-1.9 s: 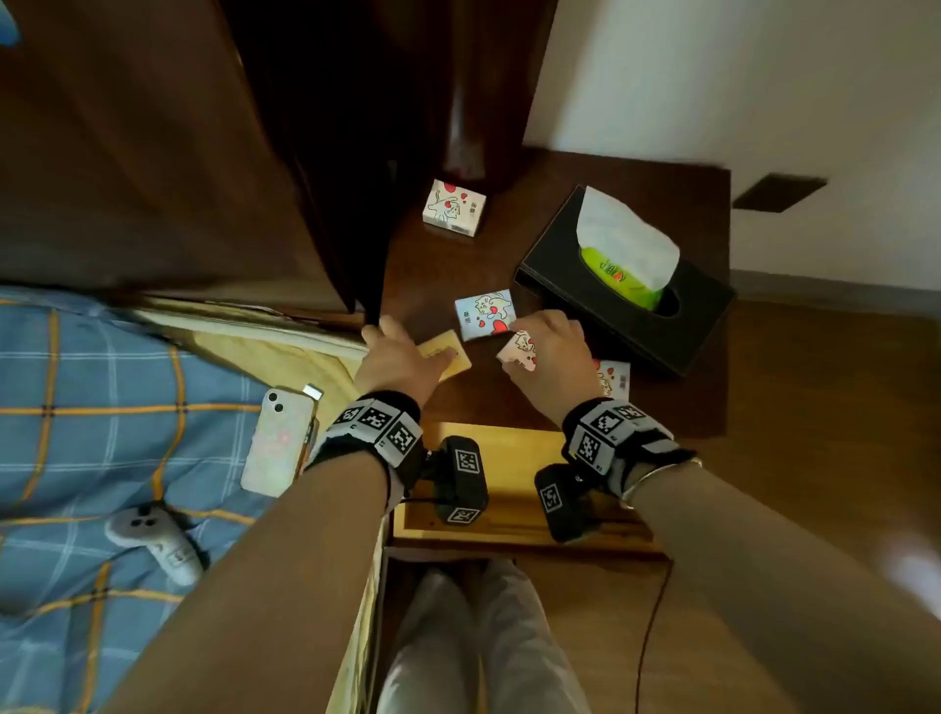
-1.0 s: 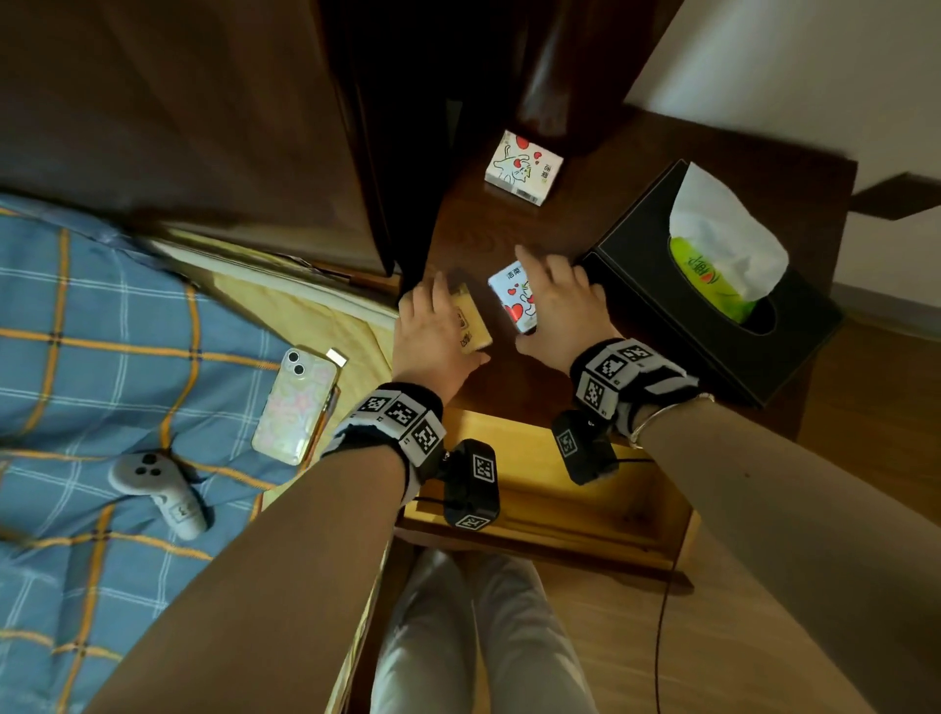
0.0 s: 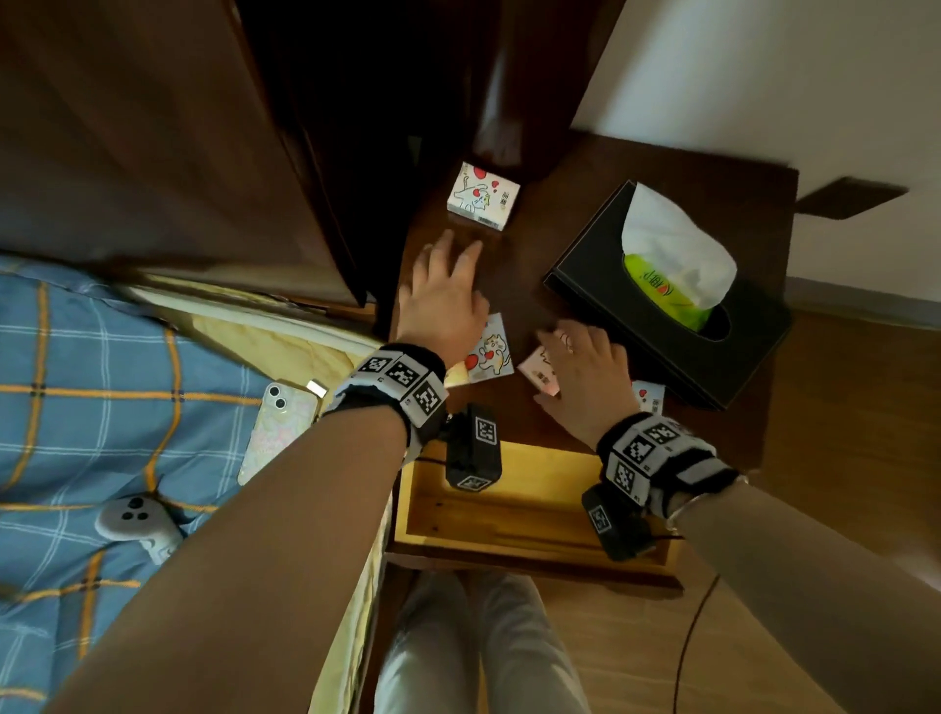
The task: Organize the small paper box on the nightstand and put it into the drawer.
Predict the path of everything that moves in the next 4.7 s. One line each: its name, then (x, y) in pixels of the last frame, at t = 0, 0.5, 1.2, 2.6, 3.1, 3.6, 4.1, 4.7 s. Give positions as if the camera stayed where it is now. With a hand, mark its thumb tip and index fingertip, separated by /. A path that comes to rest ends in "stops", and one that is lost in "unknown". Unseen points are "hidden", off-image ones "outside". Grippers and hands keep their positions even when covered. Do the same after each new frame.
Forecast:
pink cartoon paper pack: (543, 368) (558, 373) (564, 374) (489, 347) (488, 347) hidden hidden (503, 345)
pale pink cartoon paper pack: (484, 196) (487, 198) (491, 226) (447, 355) (442, 355) (432, 359) (428, 360) (434, 347)
light blue cartoon paper pack: (647, 397) (647, 397) (647, 397) (647, 397) (606, 407) (478, 355) (466, 350) (468, 355)
left hand: (477, 292)/(473, 236) (495, 241)/(493, 211) (499, 260)/(476, 208) (453, 401)/(429, 307) (445, 410)/(421, 322) (446, 415)/(398, 327) (410, 374)/(378, 332) (468, 349)/(410, 318)
right hand: (538, 394)/(543, 328) (569, 407)/(540, 345) (567, 406)/(573, 331) (528, 408)/(509, 304) (621, 437)/(619, 376) (460, 369)/(490, 324) (457, 345)/(499, 301) (471, 357)/(516, 318)

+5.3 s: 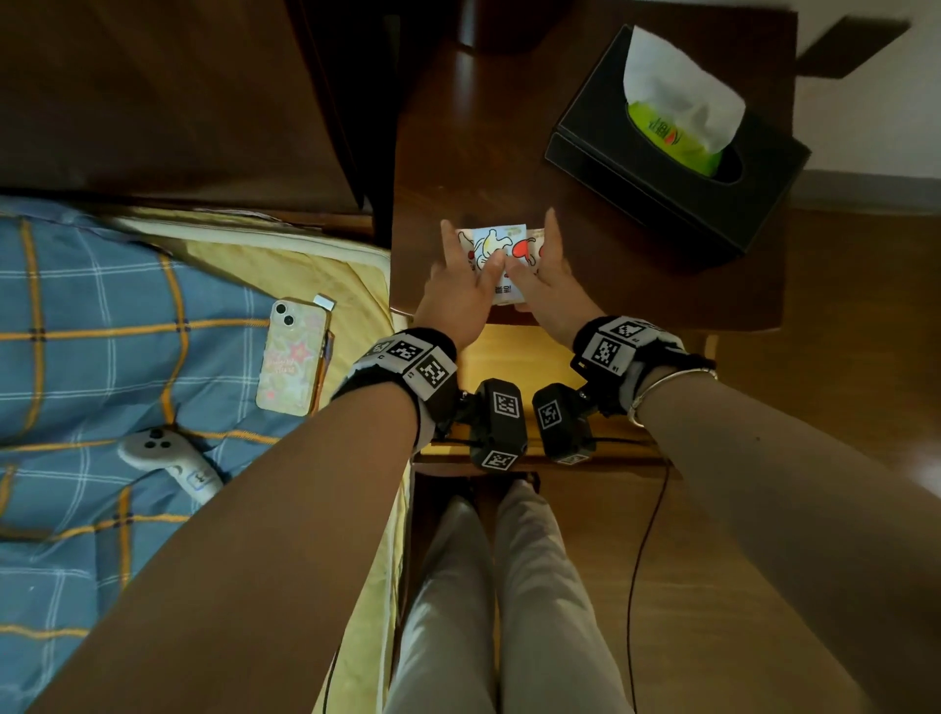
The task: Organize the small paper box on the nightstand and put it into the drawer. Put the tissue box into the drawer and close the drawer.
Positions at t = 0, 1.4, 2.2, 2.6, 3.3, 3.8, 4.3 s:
pink cartoon paper pack: (534, 250) (526, 386) (504, 399) (497, 404) (486, 407) hidden hidden
pale pink cartoon paper pack: (465, 247) (481, 384) (461, 395) (452, 400) hidden hidden hidden
light blue cartoon paper pack: (500, 259) (504, 397) (486, 409) (480, 405) (458, 404) (458, 409) (459, 414)
left hand: (499, 250)/(442, 219) (505, 393)/(467, 366) (477, 412)/(455, 374) (492, 426)/(490, 396) (484, 432)/(472, 395) (529, 421)/(530, 402) (617, 252)/(636, 205)
right hand: (507, 257)/(552, 214) (502, 393)/(526, 369) (490, 418)/(483, 406) (505, 418)/(488, 408) (486, 438)/(484, 412) (599, 408)/(585, 396) (698, 256)/(696, 213)

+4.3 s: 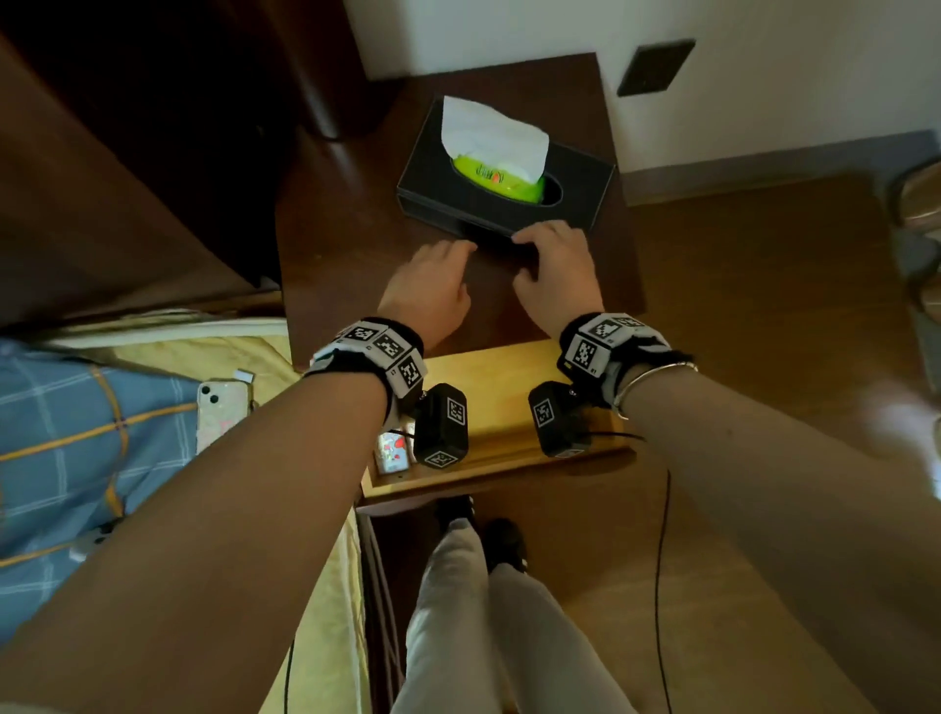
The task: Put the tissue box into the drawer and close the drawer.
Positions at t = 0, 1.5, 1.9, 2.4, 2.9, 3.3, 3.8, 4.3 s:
black tissue box: (503, 183) (516, 342) (506, 399) (517, 408) (517, 406) (507, 409) stops
left hand: (460, 283)/(470, 239) (472, 412)/(487, 353) (472, 471)/(478, 416) (484, 461)/(492, 411) (479, 447)/(494, 404) (506, 443)/(487, 415) (452, 495)/(464, 450) (442, 501)/(456, 455)
right hand: (527, 272)/(518, 237) (571, 388)/(538, 347) (562, 445)/(524, 407) (571, 451)/(534, 409) (561, 432)/(533, 406) (547, 438)/(524, 415) (566, 481)/(541, 439) (573, 468)/(548, 441)

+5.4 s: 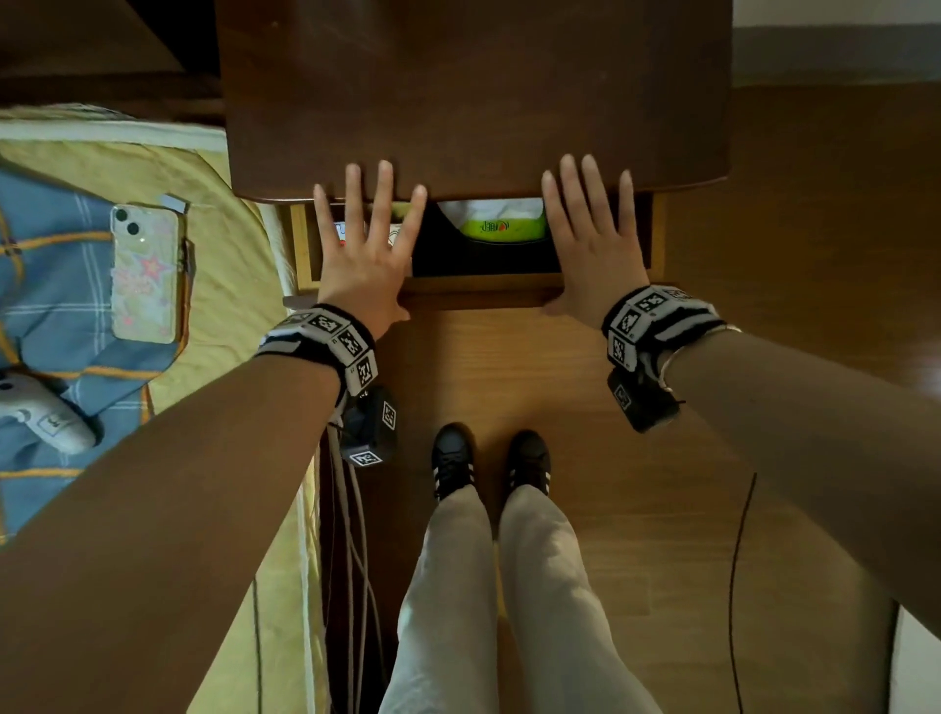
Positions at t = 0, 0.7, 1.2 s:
wooden nightstand drawer: (479, 253) (467, 193) (450, 149)
left hand: (412, 320)/(409, 187) (394, 244)/(411, 126) (382, 193)/(418, 107)
right hand: (543, 315)/(553, 179) (549, 243)/(548, 146) (563, 192)/(550, 112)

